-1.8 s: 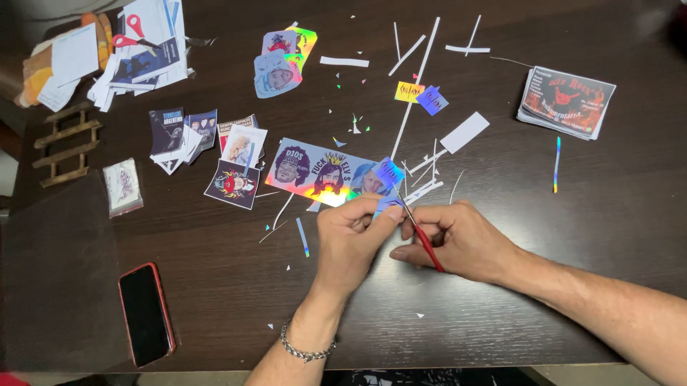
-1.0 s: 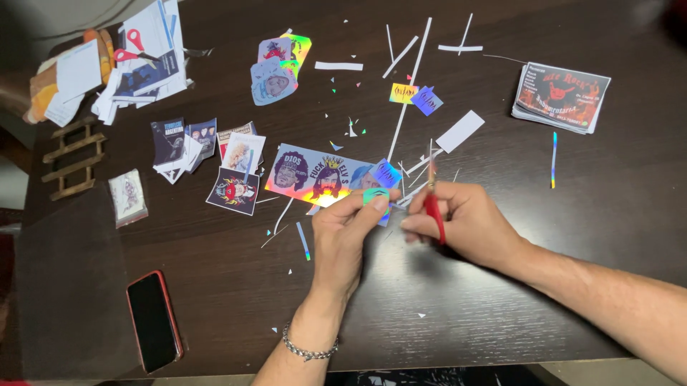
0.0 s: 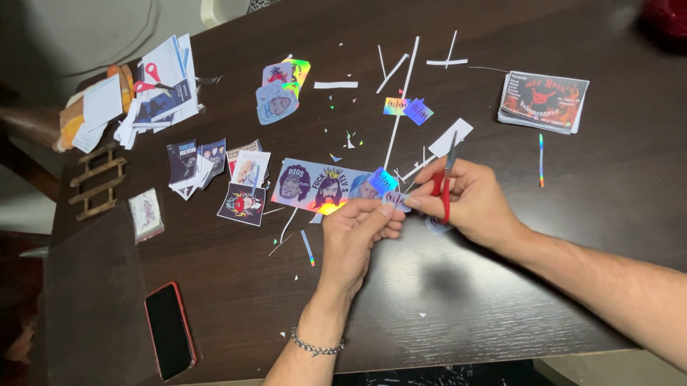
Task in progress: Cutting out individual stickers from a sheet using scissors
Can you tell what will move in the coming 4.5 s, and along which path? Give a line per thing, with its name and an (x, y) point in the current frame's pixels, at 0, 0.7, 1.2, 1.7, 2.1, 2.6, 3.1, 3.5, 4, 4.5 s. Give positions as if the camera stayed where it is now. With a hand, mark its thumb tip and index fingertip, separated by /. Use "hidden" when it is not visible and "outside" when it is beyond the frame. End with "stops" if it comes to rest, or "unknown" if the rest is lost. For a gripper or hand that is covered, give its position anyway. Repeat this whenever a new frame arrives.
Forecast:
red-handled scissors: (445, 180) (434, 182) (505, 101) (488, 110) (469, 125) (588, 67) (591, 65) (605, 60) (573, 78) (457, 150)
small holographic logo sticker: (398, 200) (398, 215) (450, 249) (471, 262) stops
small holographic logo sticker: (438, 225) (438, 225) (438, 225) (438, 225) (442, 221) (460, 234) (468, 240) stops
left hand: (390, 208)/(391, 205) (406, 223)/(371, 170) (460, 261)/(440, 205) (419, 235)/(410, 195) (429, 245)/(429, 209) (448, 264)/(444, 220) (406, 127)/(420, 83) (418, 115)/(436, 82) (385, 205)/(373, 176) (390, 193)/(382, 204)
right hand: (408, 206)/(415, 180) (409, 213)/(409, 177) (463, 117)/(480, 103) (464, 124)/(447, 109) (450, 145)/(436, 129) (557, 57)/(556, 45) (554, 55)/(567, 32) (565, 54)/(584, 24) (524, 79)/(552, 42) (423, 183)/(427, 153)

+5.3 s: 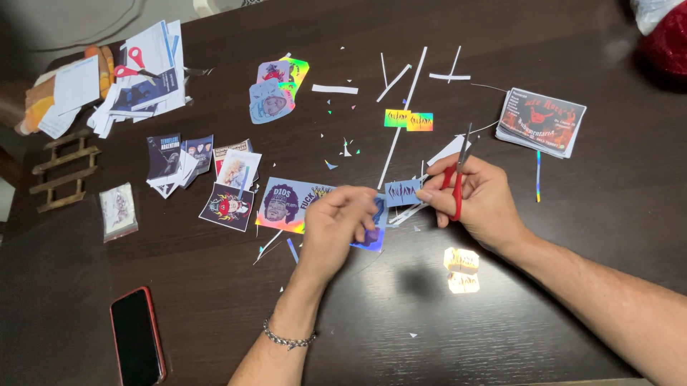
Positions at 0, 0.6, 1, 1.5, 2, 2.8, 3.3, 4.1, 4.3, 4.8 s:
red-handled scissors: (458, 175) (466, 163) (450, 186) (428, 213) (460, 192) (419, 228) (412, 236) stops
small holographic logo sticker: (404, 192) (390, 191) (398, 199) (376, 193) (406, 219) (368, 198) (376, 204) stops
left hand: (369, 199)/(376, 197) (377, 210)/(382, 207) (394, 228)/(385, 214) (382, 201)/(386, 210) (414, 232)/(397, 232) (381, 199)/(384, 201) (390, 207)/(392, 208) (391, 209)/(391, 212) stops
right hand: (422, 198)/(428, 172) (428, 180)/(432, 163) (415, 212)/(422, 184) (402, 246)/(402, 227) (418, 217)/(426, 189) (396, 259)/(395, 233) (390, 263)/(390, 250) (390, 264)/(390, 254) (388, 265)/(389, 256) (384, 262)/(393, 264)

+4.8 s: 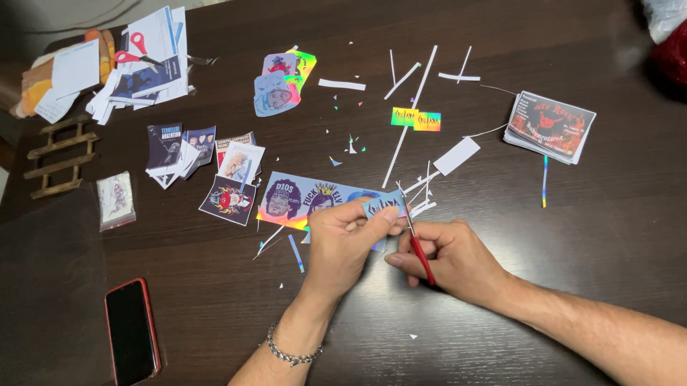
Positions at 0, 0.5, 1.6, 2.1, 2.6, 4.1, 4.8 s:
red-handled scissors: (415, 240) (417, 241) (457, 206) (448, 208) (451, 199) (422, 234) (415, 241)
small holographic logo sticker: (384, 206) (389, 210) (396, 210) (392, 217) (391, 218) (382, 215) (381, 208)
left hand: (398, 211)/(399, 214) (401, 216)/(401, 218) (405, 218)/(400, 223) (401, 228)/(394, 205) (398, 221)/(400, 226) (390, 212)/(388, 220) (396, 209)/(401, 221)
right hand: (389, 263)/(398, 265) (390, 266)/(400, 267) (414, 224)/(425, 195) (410, 230)/(420, 201) (414, 224)/(419, 198) (393, 261)/(407, 265) (395, 269)/(398, 256)

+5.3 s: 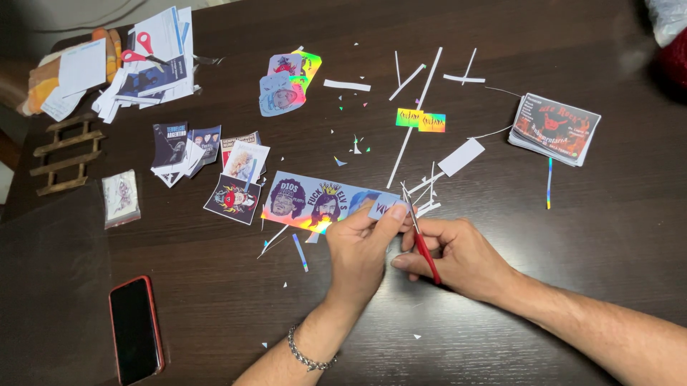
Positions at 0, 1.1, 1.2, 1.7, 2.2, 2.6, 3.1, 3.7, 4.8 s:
red-handled scissors: (420, 238) (467, 198) (447, 213) (421, 237) (422, 236) (440, 214) (419, 236) (423, 233) (456, 202)
small holographic logo sticker: (388, 208) (406, 214) (394, 207) (390, 208) (391, 210) (380, 194) (386, 206) (387, 207) (403, 221)
left hand: (406, 212)/(413, 225) (413, 216)/(411, 217) (400, 211)/(400, 215) (398, 210)/(398, 214) (400, 211)/(398, 217) (384, 203)/(384, 213) (401, 216)/(401, 212) (403, 217)/(403, 218) (428, 232)/(392, 174)
right hand: (395, 265)/(400, 258) (427, 212)/(436, 189) (415, 230)/(416, 211) (397, 265)/(398, 252) (397, 263)/(402, 257) (404, 239)/(409, 228) (398, 266)/(399, 257) (398, 258)/(407, 262) (419, 222)/(428, 180)

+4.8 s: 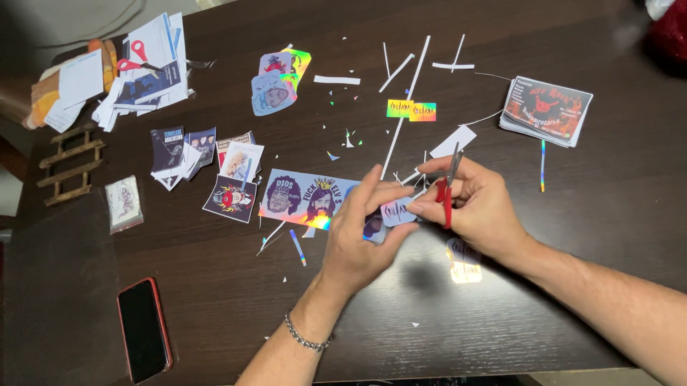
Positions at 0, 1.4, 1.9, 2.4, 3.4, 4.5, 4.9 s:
red-handled scissors: (448, 190) (526, 96) (474, 137) (451, 165) (349, 175) (357, 159) (356, 159)
small holographic logo sticker: (398, 212) (460, 259) stops
small holographic logo sticker: (423, 112) hidden (441, 147) (413, 177) (288, 174) (310, 197) (309, 200)
left hand: (419, 221)/(379, 165) (429, 98)/(453, 83) (427, 161)/(440, 157) (403, 209)/(424, 192) (297, 179)/(301, 185) (322, 211)/(310, 174) (319, 210)/(310, 183)
right hand: (411, 212)/(418, 170) (483, 102)/(494, 88) (438, 157)/(439, 145) (420, 192)/(418, 172) (323, 209)/(323, 192) (330, 191)/(331, 157) (329, 191)/(330, 158)

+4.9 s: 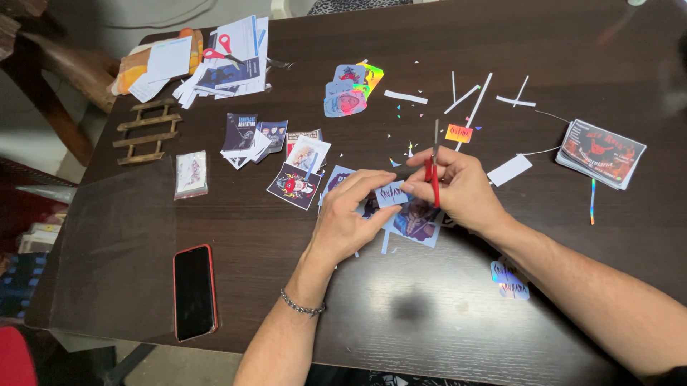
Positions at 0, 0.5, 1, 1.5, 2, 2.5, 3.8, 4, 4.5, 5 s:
red-handled scissors: (434, 166) (424, 176) (428, 172) (428, 173) (427, 177) (397, 213) stops
small holographic logo sticker: (392, 194) (386, 190) (389, 182) (398, 201) (395, 182) (361, 171) (373, 183) (372, 182) (373, 186) (378, 189)
left hand: (397, 205)/(397, 178) (391, 202)/(389, 175) (391, 213)/(384, 181) (388, 214)/(391, 216) (396, 189)/(397, 184) (367, 174)/(373, 175) (382, 184)/(384, 188) (383, 185)/(385, 189) stops
right hand: (404, 190)/(407, 162) (398, 200)/(400, 171) (403, 194)/(406, 165) (399, 198)/(403, 167) (397, 196)/(402, 170) (377, 238)/(376, 224) (377, 233)/(381, 230) (377, 233)/(382, 233) stops

